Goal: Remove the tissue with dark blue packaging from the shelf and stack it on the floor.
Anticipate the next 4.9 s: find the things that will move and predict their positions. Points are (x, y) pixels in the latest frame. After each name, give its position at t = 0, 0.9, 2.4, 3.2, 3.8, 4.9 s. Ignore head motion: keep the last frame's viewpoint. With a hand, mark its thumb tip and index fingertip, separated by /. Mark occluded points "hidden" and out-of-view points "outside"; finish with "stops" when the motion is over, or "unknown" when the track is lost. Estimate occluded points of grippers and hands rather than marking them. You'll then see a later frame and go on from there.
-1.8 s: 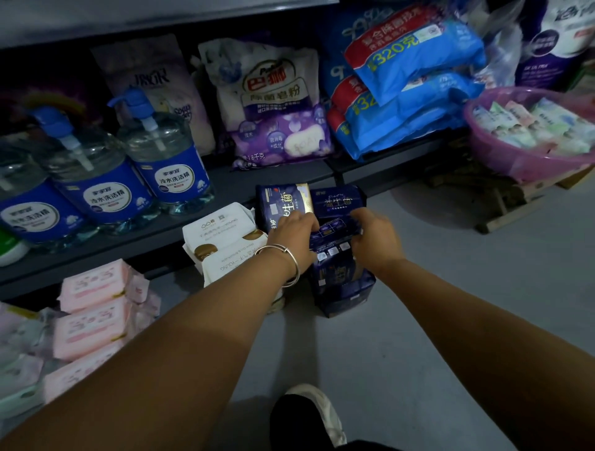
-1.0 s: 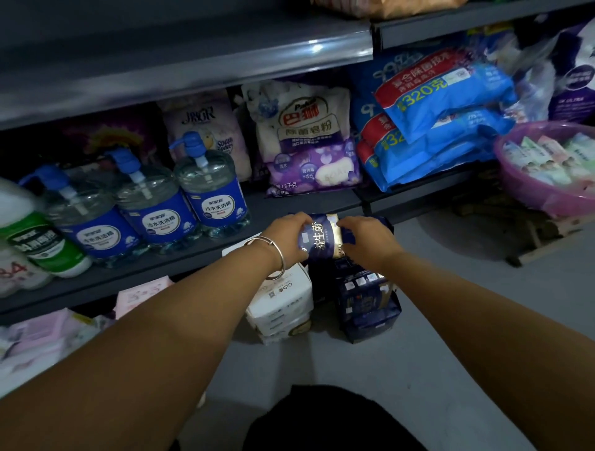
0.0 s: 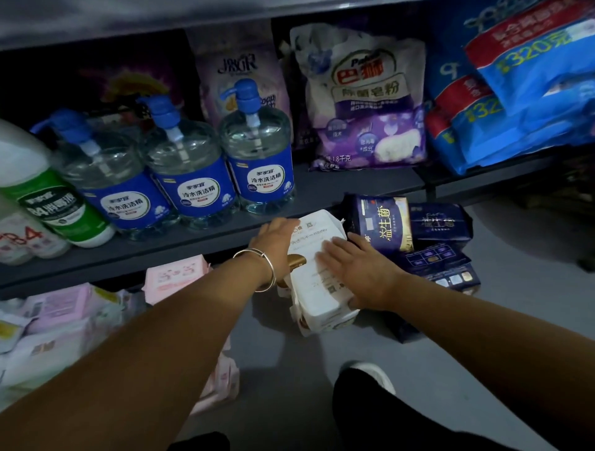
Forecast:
white tissue pack with gold logo: (311, 234) (315, 230) hidden outside outside outside
white tissue pack with gold logo: (325, 288) (324, 291) outside outside outside outside
left hand: (299, 261)/(297, 217) (300, 256)/(296, 210) outside outside outside outside
right hand: (341, 300)/(313, 246) (337, 299)/(307, 250) outside outside outside outside

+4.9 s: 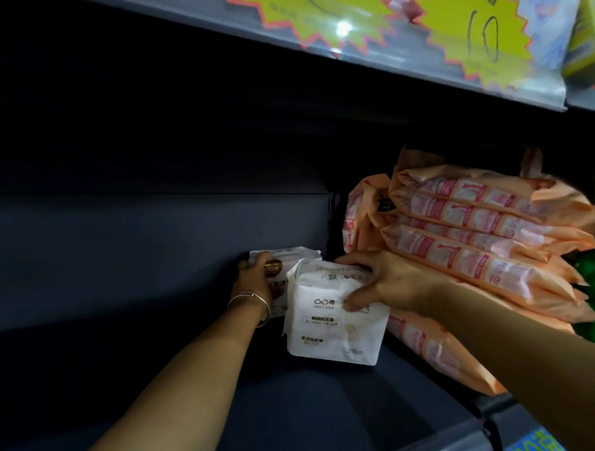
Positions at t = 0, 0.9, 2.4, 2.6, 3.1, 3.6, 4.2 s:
white tissue pack with gold logo: (282, 272) (260, 287) (260, 287) (260, 287) (282, 266) (287, 261) (270, 258)
white tissue pack with gold logo: (337, 313) (309, 285) (302, 308) (305, 313) (305, 303) (302, 302) (294, 299)
left hand: (277, 285)/(274, 254) (251, 336)/(273, 302) (306, 333)/(267, 277) (263, 265)/(277, 272) (259, 267)/(269, 252) (263, 251)/(260, 261) (247, 258)/(253, 257)
right hand: (343, 307)/(330, 263) (330, 277)/(336, 277) (328, 326)/(326, 301) (319, 323)/(336, 291) (317, 302)/(345, 261) (318, 301)/(332, 263) (307, 301)/(323, 265)

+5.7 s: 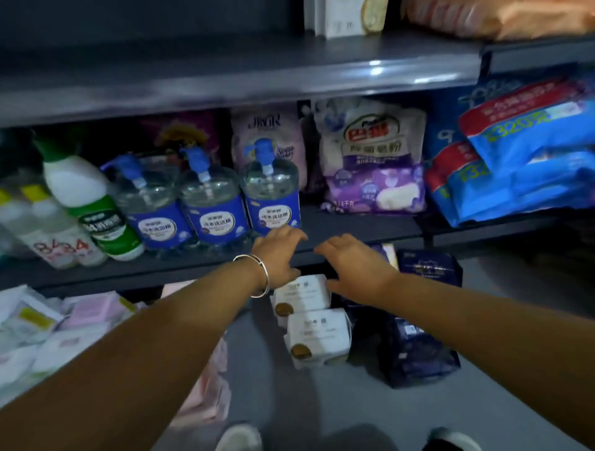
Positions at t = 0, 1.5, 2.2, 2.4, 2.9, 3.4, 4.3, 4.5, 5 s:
white tissue pack with gold logo: (300, 296) (274, 297) (260, 47) outside outside outside outside outside (371, 9)
white tissue pack with gold logo: (318, 337) (302, 341) (442, 85) outside outside outside outside outside outside
left hand: (301, 270)/(306, 234) (269, 309)/(266, 281) (290, 7)/outside outside outside outside outside outside outside
right hand: (325, 277)/(316, 248) (304, 348)/(288, 299) (423, 99)/(370, 13) outside outside outside outside outside (459, 17)/(435, 17)

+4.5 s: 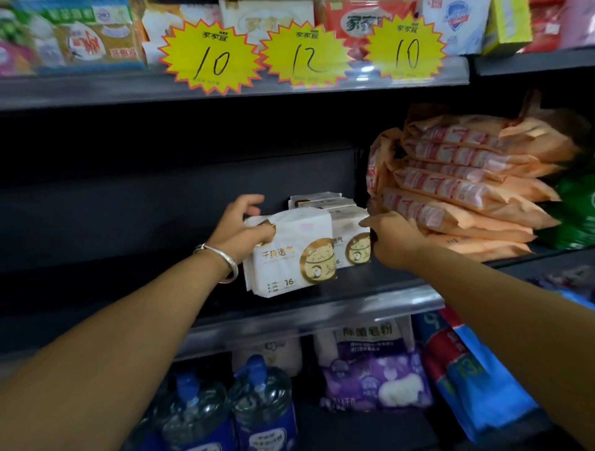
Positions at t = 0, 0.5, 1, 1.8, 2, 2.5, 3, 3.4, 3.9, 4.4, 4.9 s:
white tissue pack with gold logo: (291, 253) (339, 258) (337, 252) stops
dark blue tissue pack: outside outside outside outside outside outside outside outside outside (85, 321) (119, 247)
dark blue tissue pack: outside outside outside outside outside outside outside outside outside outside (166, 289)
left hand: (274, 233)/(268, 197) (323, 241)/(317, 211) (343, 353)/(331, 296) outside outside outside outside outside outside/(245, 441) (54, 321)/(75, 261) (105, 238)/(95, 207)
right hand: (377, 240)/(357, 221) (409, 271)/(391, 266) (429, 403)/(410, 383) outside outside outside outside outside outside (159, 427)/(159, 359) (192, 279)/(207, 256)

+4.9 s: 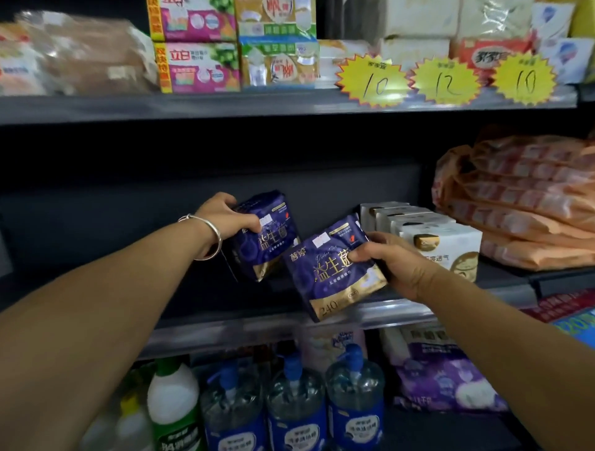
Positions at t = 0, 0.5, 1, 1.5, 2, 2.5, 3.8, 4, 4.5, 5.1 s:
dark blue tissue pack: (262, 235) (253, 222) (249, 228) (252, 231) (256, 231) (293, 239) (305, 246) (305, 235) stops
dark blue tissue pack: (335, 267) (316, 230) (301, 239) (300, 235) (304, 234) (302, 215) stops
left hand: (262, 226)/(241, 200) (255, 211)/(239, 191) (247, 218)/(238, 200) (247, 221)/(241, 203) (251, 221)/(248, 204) (285, 228)/(282, 204) (280, 257)/(279, 248) (295, 260)/(292, 250) outside/(448, 426) outside
right hand: (350, 261)/(341, 246) (321, 230)/(331, 221) (310, 248)/(315, 212) (307, 240)/(312, 213) (316, 237)/(322, 208) (295, 242)/(298, 221) (311, 245)/(309, 215) (327, 254)/(318, 223) outside/(528, 440) outside

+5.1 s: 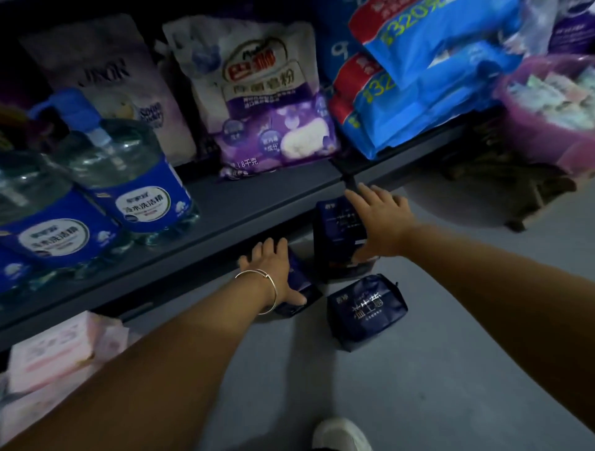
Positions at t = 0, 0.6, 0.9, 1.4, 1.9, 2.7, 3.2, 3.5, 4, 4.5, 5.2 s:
dark blue tissue pack: (296, 286) (297, 281) (269, 283) outside hidden hidden hidden hidden hidden hidden outside
dark blue tissue pack: (344, 231) (343, 230) (331, 222) (120, 144) hidden outside outside outside stops
left hand: (303, 300)/(281, 235) (297, 299)/(290, 241) (263, 291)/(255, 232) outside unknown
right hand: (352, 259)/(346, 186) (353, 245)/(329, 191) (334, 240)/(319, 173) (114, 189)/(114, 58) unknown

